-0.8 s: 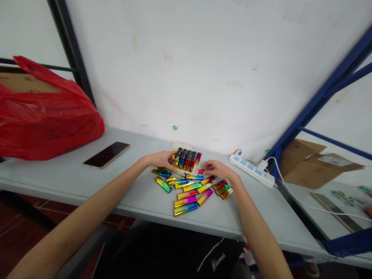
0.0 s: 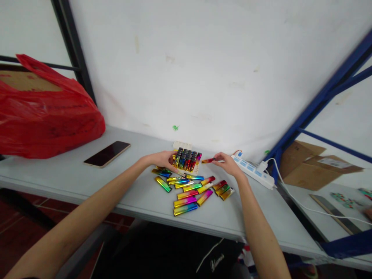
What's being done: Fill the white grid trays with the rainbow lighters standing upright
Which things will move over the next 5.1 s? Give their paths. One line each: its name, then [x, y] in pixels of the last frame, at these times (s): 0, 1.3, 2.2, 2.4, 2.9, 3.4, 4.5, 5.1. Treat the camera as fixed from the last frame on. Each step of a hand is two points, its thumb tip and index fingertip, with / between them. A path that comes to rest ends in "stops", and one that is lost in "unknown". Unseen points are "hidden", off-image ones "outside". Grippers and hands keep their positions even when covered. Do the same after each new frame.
red and gold lighter: [209, 160] [215, 158] [205, 163] [199, 160] stops
blue and gold lighter: [195, 177] [195, 177] [195, 177] [195, 177] [195, 177] [194, 177] [205, 174] [210, 159]
right hand: [213, 162]/[214, 159] [207, 154]/[212, 163] [203, 157]/[207, 164] [202, 158]/[204, 165] [198, 160]/[200, 164] [199, 179]/[199, 176] [208, 176]/[209, 173] [211, 155]/[209, 154]

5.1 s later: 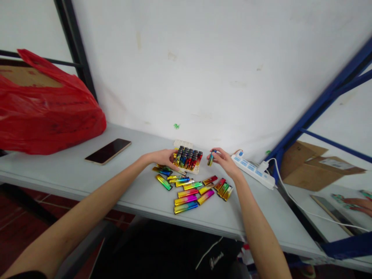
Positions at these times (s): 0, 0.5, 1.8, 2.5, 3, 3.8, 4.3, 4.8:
blue and gold lighter: [211, 158] [215, 156] [199, 160] stops
blue and gold lighter: [185, 183] [185, 183] [185, 183] [185, 183] [182, 183] [202, 159] [210, 157] [209, 156]
right hand: [212, 154]/[210, 153] [208, 152]/[211, 161] [198, 162]/[201, 166] [189, 184]/[188, 180] [185, 183]/[185, 181] [206, 150]/[202, 152] [210, 146]/[209, 161] [211, 145]/[204, 156]

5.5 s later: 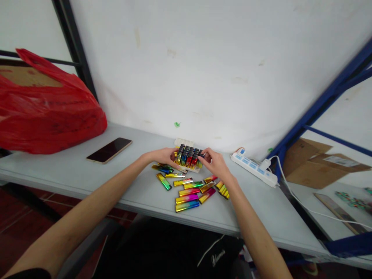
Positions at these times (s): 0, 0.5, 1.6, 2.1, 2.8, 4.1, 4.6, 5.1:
green and gold lighter: [194, 184] [194, 184] [194, 178] [208, 157] [209, 158] [200, 161] stops
right hand: [199, 157]/[201, 155] [198, 161]/[200, 159] [199, 171]/[199, 172] [209, 148]/[203, 147] [201, 153]/[207, 163] [196, 162]/[199, 159] [197, 164]/[200, 161] [198, 163]/[204, 166]

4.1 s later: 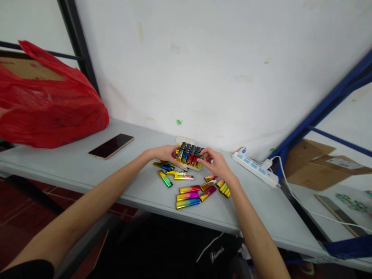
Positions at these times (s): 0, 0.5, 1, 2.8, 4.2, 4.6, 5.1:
white grid tray filled with lighters: [189, 159] [190, 158] [190, 159] [189, 159] [213, 156] stops
green and gold lighter: [201, 159] [201, 160] [200, 160] [200, 161] [222, 158] stops
left hand: [182, 168]/[184, 154] [182, 168]/[185, 154] [181, 167]/[183, 154] [180, 167]/[182, 155] [204, 161]/[206, 152] [201, 149]/[201, 138] [180, 143]/[182, 142]
right hand: [198, 160]/[200, 157] [199, 162]/[202, 160] [200, 161]/[206, 164] [194, 172]/[199, 153] [215, 164]/[220, 154] [215, 163]/[220, 151] [214, 161]/[219, 150]

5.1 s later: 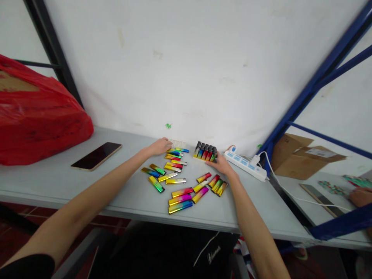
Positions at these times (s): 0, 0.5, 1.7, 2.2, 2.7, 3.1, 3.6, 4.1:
mostly empty white grid tray: [177, 144] [177, 148] [177, 151] stops
blue and gold lighter: [181, 207] [181, 207] [182, 212] [195, 159] [189, 148] [186, 149] [185, 151] [185, 152]
left hand: [171, 147]/[173, 146] [172, 153]/[172, 153] [168, 154]/[170, 155] [169, 156]/[171, 150] [170, 157]/[169, 146] stops
right hand: [206, 162]/[211, 150] [208, 160]/[213, 148] [176, 218]/[175, 210] [187, 158]/[188, 157] [184, 144]/[187, 145] [183, 145]/[182, 151] unknown

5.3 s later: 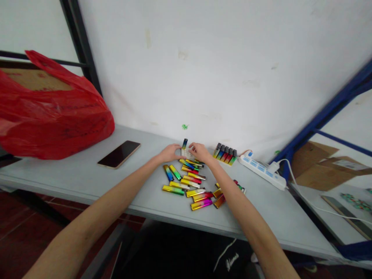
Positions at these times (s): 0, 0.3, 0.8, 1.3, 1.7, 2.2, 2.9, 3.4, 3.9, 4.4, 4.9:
mostly empty white grid tray: [188, 153] [191, 153] [192, 154] [194, 157] [195, 157] [195, 157] [194, 156] stops
blue and gold lighter: [199, 162] [203, 161] [212, 154] [213, 155] [214, 159] [215, 158] [204, 154] [192, 148] [191, 148] stops
right hand: [190, 151]/[189, 149] [205, 164]/[202, 161] [214, 153]/[212, 152] [216, 149]/[213, 152] [214, 150]/[210, 153] [214, 149]/[216, 161] [201, 152]/[200, 156] [190, 146]/[190, 149] [189, 146]/[189, 149] [188, 147]/[189, 150] [191, 151]/[193, 152]

